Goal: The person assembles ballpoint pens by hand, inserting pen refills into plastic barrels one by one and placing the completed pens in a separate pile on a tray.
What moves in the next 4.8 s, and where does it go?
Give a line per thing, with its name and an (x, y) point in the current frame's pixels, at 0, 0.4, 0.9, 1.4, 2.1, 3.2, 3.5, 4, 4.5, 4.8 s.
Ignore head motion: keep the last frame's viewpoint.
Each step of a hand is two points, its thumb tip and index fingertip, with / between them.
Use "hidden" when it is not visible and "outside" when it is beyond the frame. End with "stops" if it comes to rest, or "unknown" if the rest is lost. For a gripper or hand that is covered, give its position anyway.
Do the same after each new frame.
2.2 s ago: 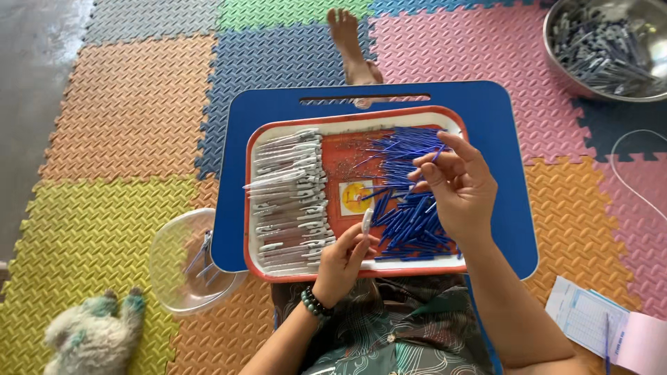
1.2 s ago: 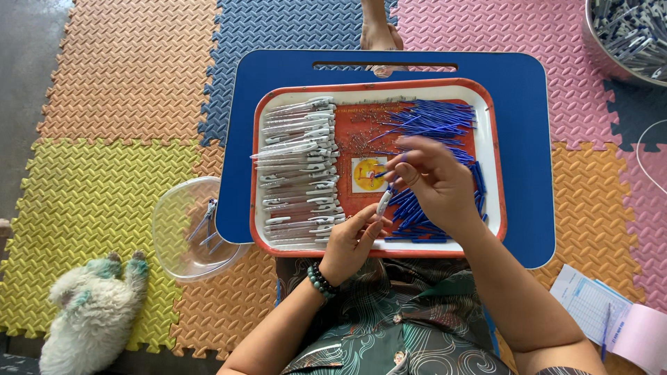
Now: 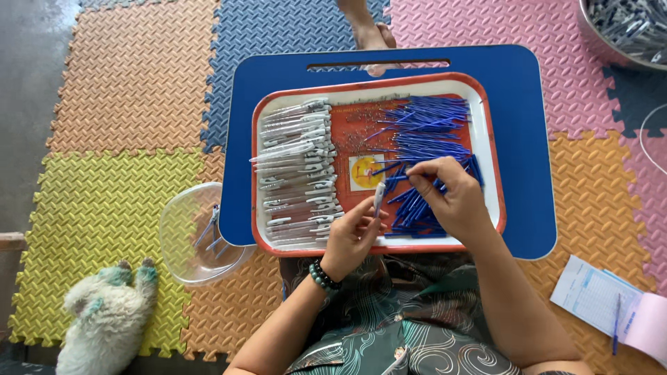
clear pen barrel with white clip: (378, 199) (381, 205) (384, 202) (383, 198) (382, 197) (169, 199) (201, 230) hidden hidden hidden
clear pen barrel with white clip: hidden hidden hidden hidden hidden hidden hidden (314, 226) (384, 225) (382, 205)
short blue pen plunger: (398, 178) (397, 185) (396, 178) (395, 171) (392, 178) (160, 180) hidden hidden hidden hidden
left hand: (378, 221)/(378, 195) (379, 223)/(381, 198) (379, 221)/(383, 196) (375, 221)/(380, 200) (372, 219)/(376, 201) (182, 214)/(173, 205) (254, 206)/(254, 202) (300, 230)/(303, 223) (387, 225)/(386, 215) (382, 220)/(383, 210)
right hand: (407, 179)/(409, 172) (412, 181)/(410, 179) (399, 167)/(399, 157) (399, 156)/(395, 154) (392, 171)/(389, 174) (369, 176)/(372, 174) (409, 175)/(407, 154) (411, 231)/(397, 219) (399, 231)/(393, 219) (396, 232)/(392, 220)

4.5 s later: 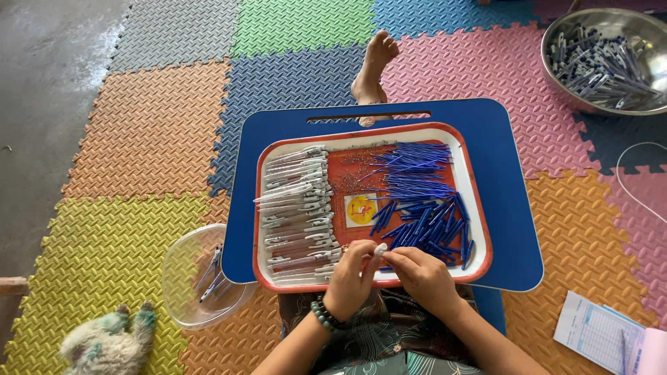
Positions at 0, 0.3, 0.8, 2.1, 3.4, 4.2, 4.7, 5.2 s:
clear pen barrel with white clip: (375, 258) (373, 240) (382, 245) (372, 240) (383, 247) (361, 233) (369, 236) (377, 239)
thin blue ink refill: hidden hidden hidden (410, 199) (413, 220) hidden hidden hidden
left hand: (378, 258)/(378, 248) (374, 254)/(375, 245) (382, 258)/(383, 246) (374, 254)/(372, 245) (382, 259)/(383, 246) (363, 249)/(363, 234) (370, 251)/(370, 238) (375, 255)/(375, 242)
right hand: (390, 264)/(384, 252) (387, 265)/(384, 253) (396, 228)/(397, 220) (430, 196)/(434, 194) (427, 210)/(426, 198) (381, 203)/(386, 205) (393, 212)/(390, 210) (391, 206)/(389, 198)

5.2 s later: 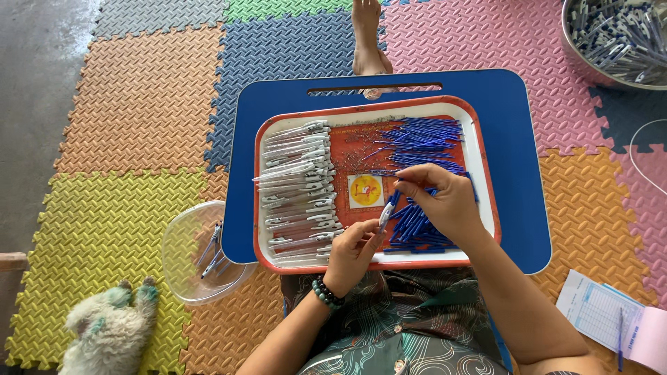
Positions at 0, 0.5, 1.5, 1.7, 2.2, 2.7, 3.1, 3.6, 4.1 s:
clear pen barrel with white clip: (384, 220) (384, 217) (385, 216) (385, 214) (384, 215) (316, 209) (183, 216) (202, 262) hidden
clear pen barrel with white clip: hidden hidden hidden hidden hidden hidden hidden (310, 239) (331, 222)
short blue pen plunger: (395, 197) (396, 195) (394, 197) (394, 196) (392, 197) (307, 195) (177, 199) hidden hidden
left hand: (381, 235)/(381, 222) (382, 233)/(381, 221) (380, 233)/(381, 220) (380, 233)/(380, 221) (381, 233)/(381, 223) (325, 220)/(324, 208) (193, 230)/(185, 225) (299, 241)/(302, 234) (327, 229)/(332, 222)
right hand: (400, 185)/(399, 177) (400, 181)/(400, 177) (397, 191)/(396, 188) (395, 192)/(392, 194) (394, 196)/(392, 199) (403, 177)/(402, 175) (345, 207)/(347, 204) (359, 204)/(365, 201) (437, 216)/(433, 210)

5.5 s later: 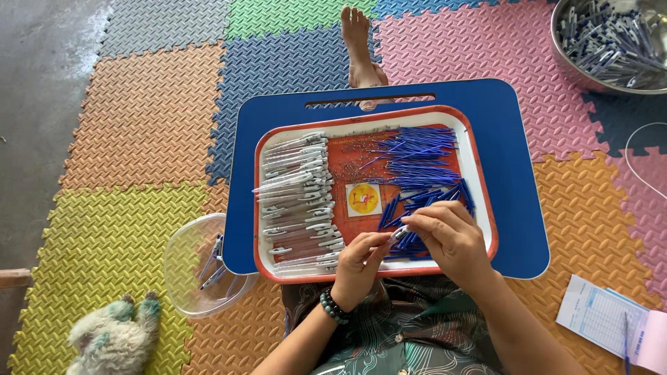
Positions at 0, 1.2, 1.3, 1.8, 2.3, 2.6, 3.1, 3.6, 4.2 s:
clear pen barrel with white clip: (394, 239) (414, 257) (418, 260) (374, 231) (377, 222) (384, 226) (387, 229) (388, 229) (381, 225)
thin blue ink refill: hidden hidden hidden (409, 185) (414, 182) (429, 177) (423, 196) (399, 192) hidden
left hand: (387, 244)/(392, 234) (403, 264)/(408, 254) (405, 267)/(411, 257) (376, 241)/(380, 227) (379, 243)/(377, 221) (383, 246)/(382, 223) (384, 248)/(386, 227) (384, 248)/(386, 226) (379, 245)/(380, 222)
right hand: (408, 223)/(407, 220) (405, 234)/(372, 245) (405, 237)/(373, 247) (428, 189)/(428, 186) (438, 180)/(444, 178) (463, 172)/(470, 167) (451, 183)/(458, 179) (405, 170)/(409, 164) (398, 200)/(397, 195)

